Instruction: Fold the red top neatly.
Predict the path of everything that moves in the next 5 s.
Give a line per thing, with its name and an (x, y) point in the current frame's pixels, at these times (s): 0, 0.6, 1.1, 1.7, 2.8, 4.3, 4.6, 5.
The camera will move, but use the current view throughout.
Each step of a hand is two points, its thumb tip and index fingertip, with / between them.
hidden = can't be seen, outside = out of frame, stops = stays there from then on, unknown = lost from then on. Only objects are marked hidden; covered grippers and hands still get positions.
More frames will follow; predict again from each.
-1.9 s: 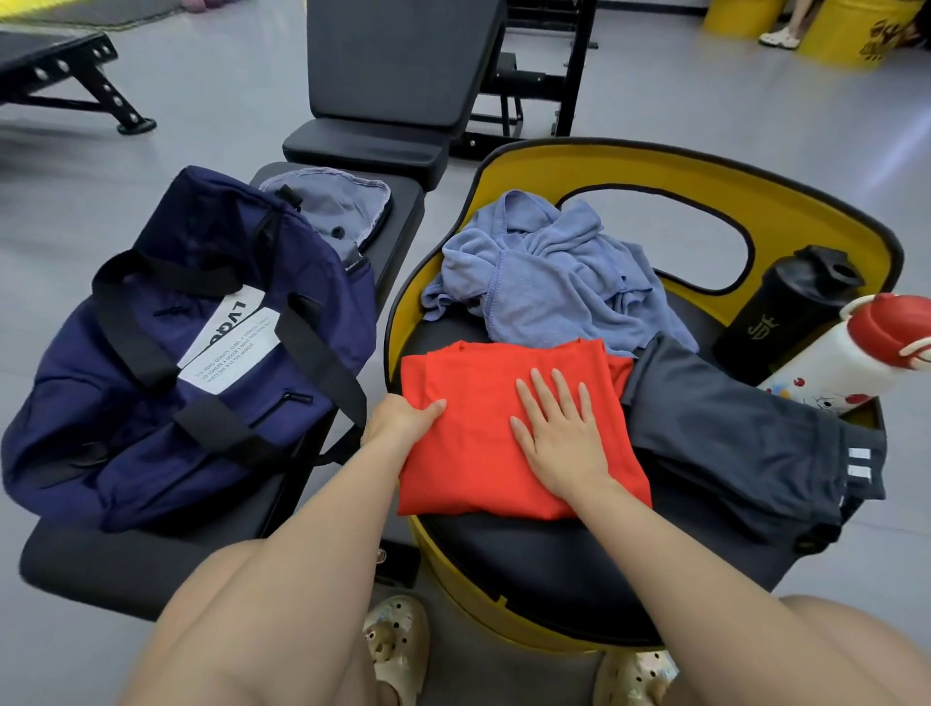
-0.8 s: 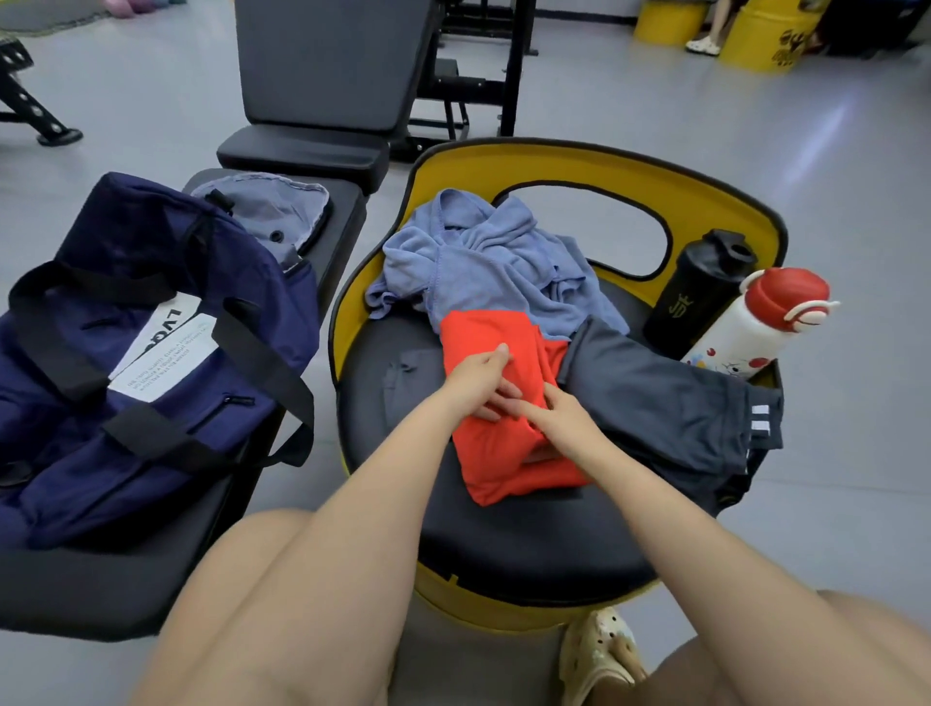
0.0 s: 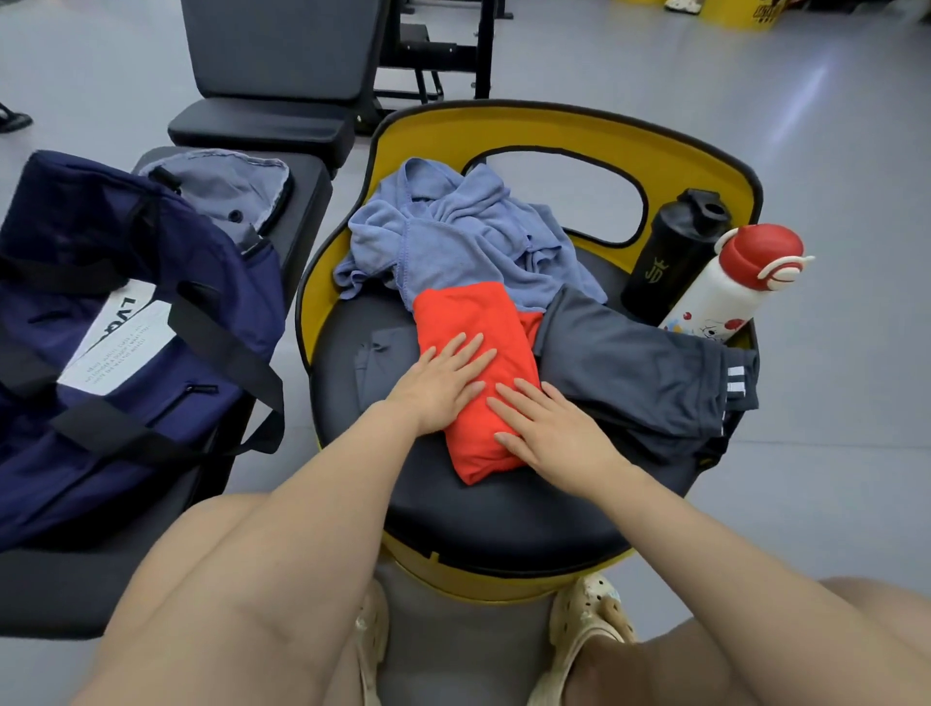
red top: (480, 378) (489, 382) (467, 372) (436, 325) (440, 342) (393, 317) stops
left hand: (480, 380)/(491, 343) (459, 334)/(431, 333) (438, 314)/(425, 306) (370, 320)/(361, 310) (438, 332)/(434, 297) (408, 335)/(398, 291) (407, 329)/(398, 289) (524, 314)/(516, 290)
right hand: (496, 432)/(501, 413) (531, 417)/(562, 419) (527, 411)/(538, 409) (519, 283)/(530, 269) (447, 350)/(453, 340) (421, 323)/(431, 305) (414, 320)/(428, 295) (549, 301)/(561, 279)

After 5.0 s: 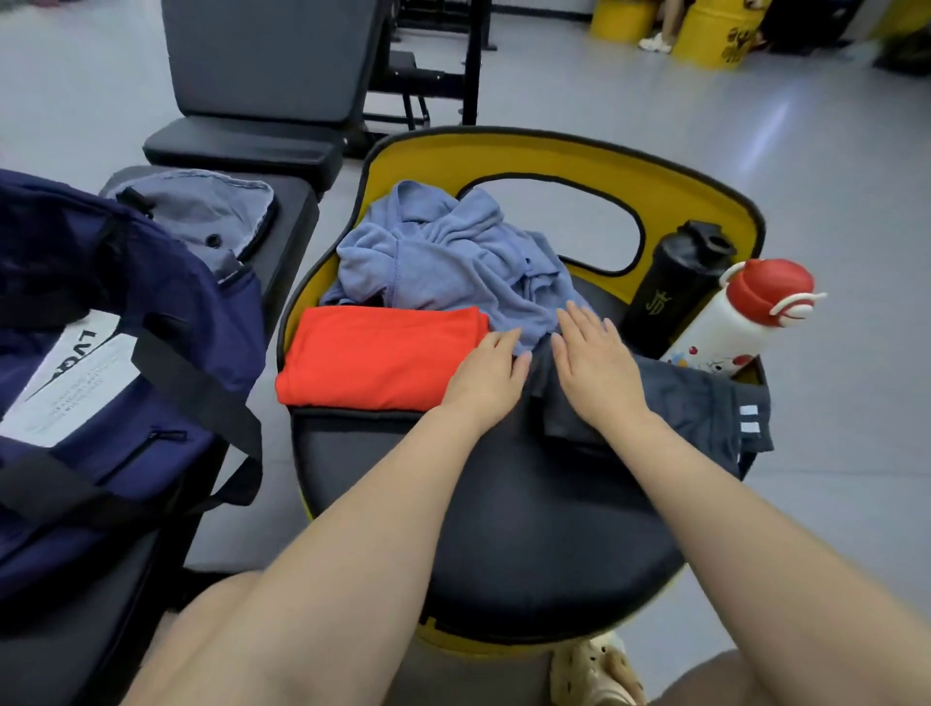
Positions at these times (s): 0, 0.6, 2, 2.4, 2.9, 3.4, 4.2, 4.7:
gray shorts with white stripes: (662, 408) (632, 409) (427, 477) (394, 470) (388, 451) stops
black garment: hidden hidden (423, 585) (408, 560) (408, 560) (408, 560) (408, 560) hidden
left hand: (524, 350)/(514, 322) (585, 380)/(538, 363) (356, 453)/(338, 442) (329, 433)/(301, 389) (397, 458)/(386, 404) (385, 441)/(369, 378) outside unknown
right hand: (551, 336)/(561, 312) (611, 390)/(621, 358) (450, 484)/(457, 451) (442, 458)/(458, 418) (433, 447)/(453, 419) (418, 441)/(436, 377) (106, 180)/outside unknown

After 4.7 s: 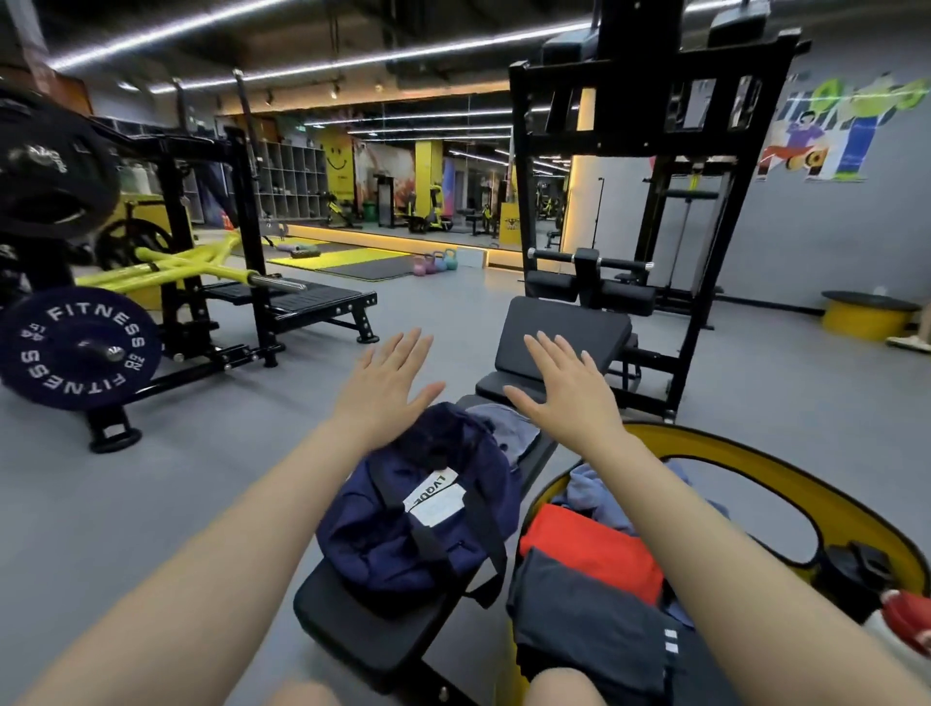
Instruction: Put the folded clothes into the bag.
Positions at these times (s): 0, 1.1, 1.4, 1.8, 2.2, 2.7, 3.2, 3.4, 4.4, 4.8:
navy duffel bag: (422, 502) (422, 502) (422, 502) (422, 502) (414, 498) (416, 500) (413, 485) (420, 470) (432, 508) (428, 481)
left hand: (441, 375)/(427, 326) (399, 351)/(398, 318) (382, 404)/(381, 370) (385, 471)/(393, 444) (388, 515)/(404, 495) (400, 502)/(396, 500) (369, 466)/(370, 458) (367, 434)/(364, 441) (382, 494)/(396, 454) (358, 465)/(368, 416)
right hand: (509, 381)/(529, 329) (445, 357)/(463, 323) (443, 415)/(462, 381) (436, 472)/(449, 443) (425, 494)/(426, 482) (424, 495)/(437, 505) (467, 487)/(459, 471) (478, 451)/(470, 432) (487, 524)/(485, 475) (500, 478)/(497, 430)

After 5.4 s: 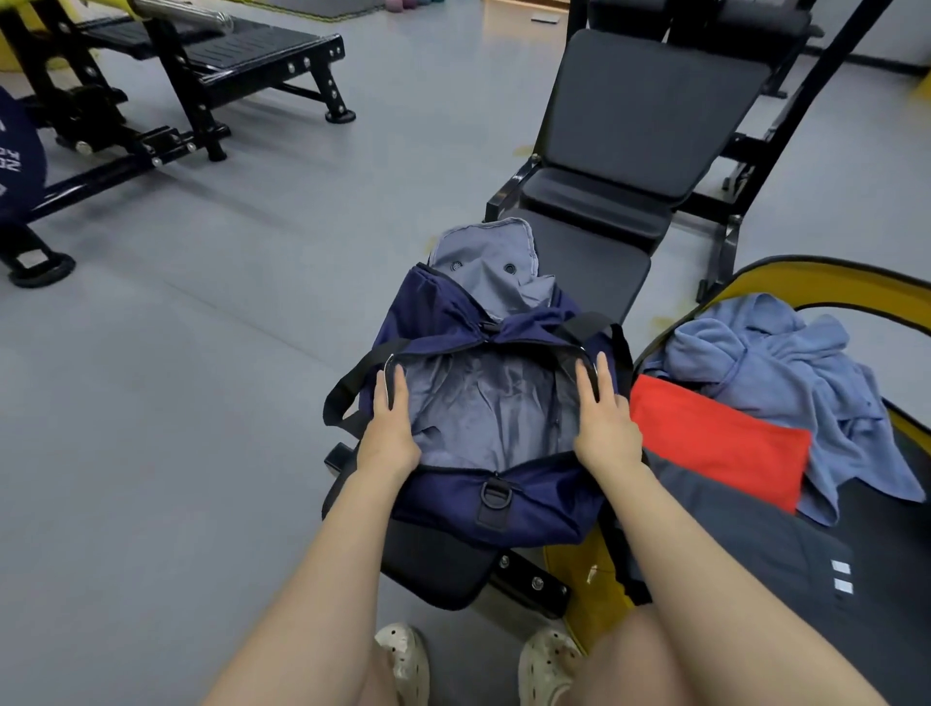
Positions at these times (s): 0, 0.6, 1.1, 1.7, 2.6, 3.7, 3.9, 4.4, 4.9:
gray shorts with white stripes: (756, 542) (756, 542) (746, 555) (780, 584) (734, 559) (712, 554) (728, 545) (678, 459) (524, 414)
left hand: (393, 443)/(394, 363) (404, 458)/(419, 381) (409, 466)/(430, 396) (408, 473)/(429, 404) (414, 473)/(433, 408) (442, 467)/(434, 397) (436, 467)/(434, 396) (448, 459)/(420, 391) (432, 461)/(428, 370)
right hand: (595, 429)/(585, 357) (665, 482)/(679, 470) (626, 507)/(668, 486) (690, 520)/(697, 518) (748, 554)/(747, 553) (726, 534)/(761, 531) (745, 530)/(778, 524) (690, 447)/(724, 434) (529, 393)/(561, 368)

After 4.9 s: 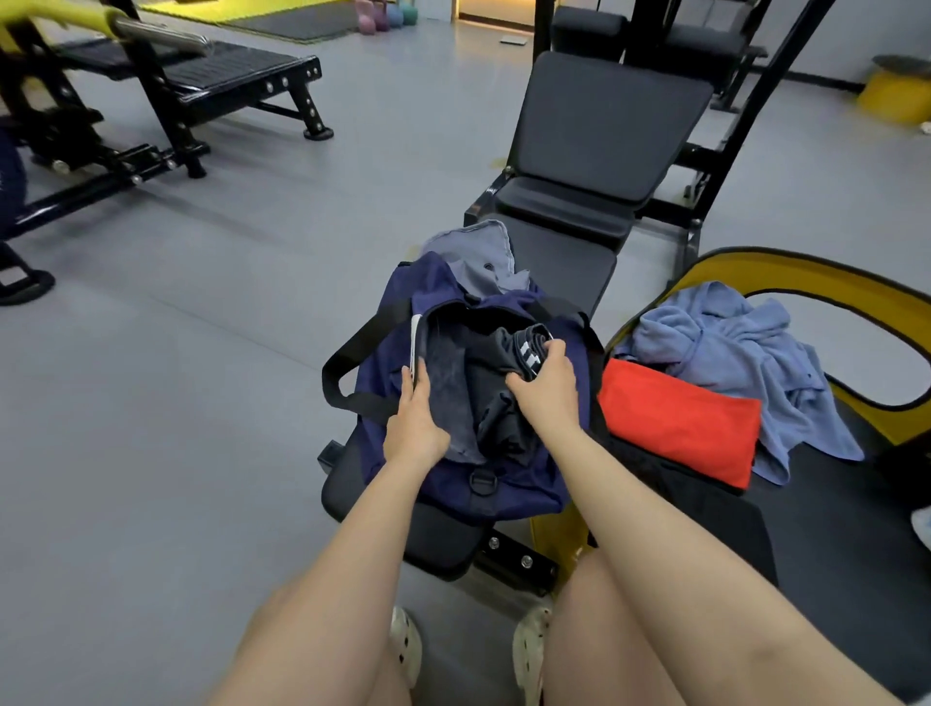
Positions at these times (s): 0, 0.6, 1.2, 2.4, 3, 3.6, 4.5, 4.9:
gray shorts with white stripes: (506, 386) (491, 382) (494, 395) (477, 406) stops
left hand: (425, 438)/(418, 355) (424, 437)/(419, 355) (422, 433)/(418, 352) (493, 422)/(540, 376) (522, 392)/(527, 383) (534, 435)/(546, 399) (404, 424)/(434, 341) (400, 434)/(429, 350)
right hand: (510, 372)/(538, 350) (503, 389)/(516, 375) (423, 413)/(430, 427) (576, 387)/(560, 387) (579, 373)/(568, 379) (581, 380)/(578, 392) (435, 451)/(424, 404) (425, 433)/(423, 396)

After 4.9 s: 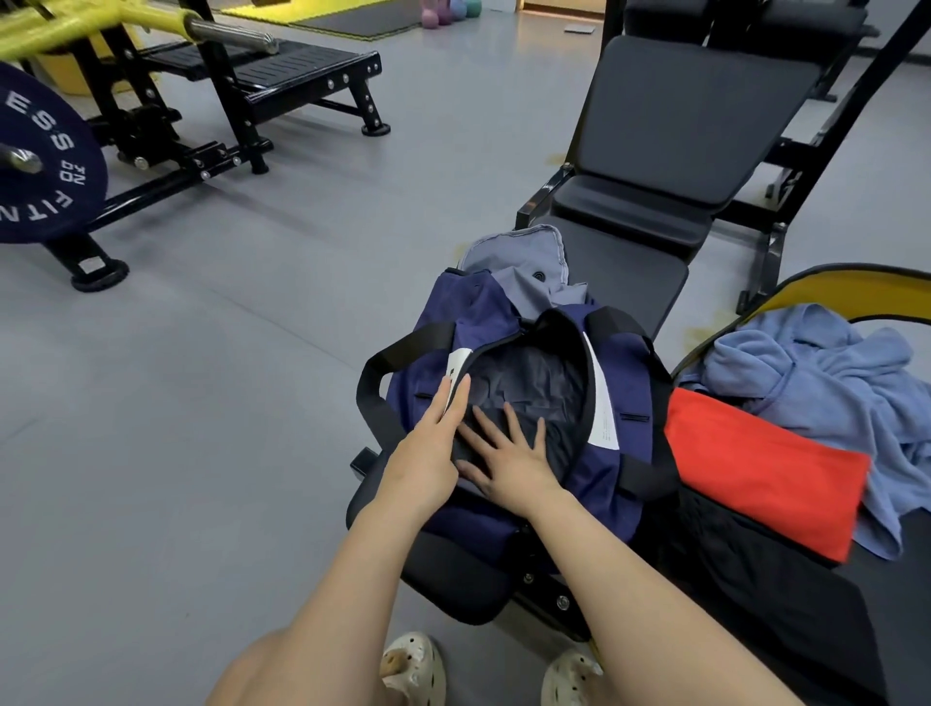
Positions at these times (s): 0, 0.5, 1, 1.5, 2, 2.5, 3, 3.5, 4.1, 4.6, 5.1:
black garment: (771, 600) (771, 600) (771, 600) (768, 620) (759, 604) (761, 603) (787, 590) (749, 578) (742, 578) (626, 471) (510, 466)
left hand: (429, 466)/(466, 373) (435, 478)/(464, 381) (445, 484)/(482, 393) (449, 497)/(481, 419) (458, 498)/(492, 422) (462, 497)/(495, 424) (464, 497)/(498, 426) (464, 497)/(498, 427) (445, 489)/(454, 398) (443, 492)/(453, 396) (441, 484)/(439, 392)
right hand: (458, 460)/(459, 417) (461, 460)/(470, 415) (552, 417)/(558, 376) (737, 551)/(735, 534) (788, 599)/(882, 620) (828, 619)/(874, 639) (833, 620)/(860, 581) (742, 577)/(846, 557) (730, 556)/(764, 529) (621, 455)/(626, 401) (501, 448)/(518, 422)

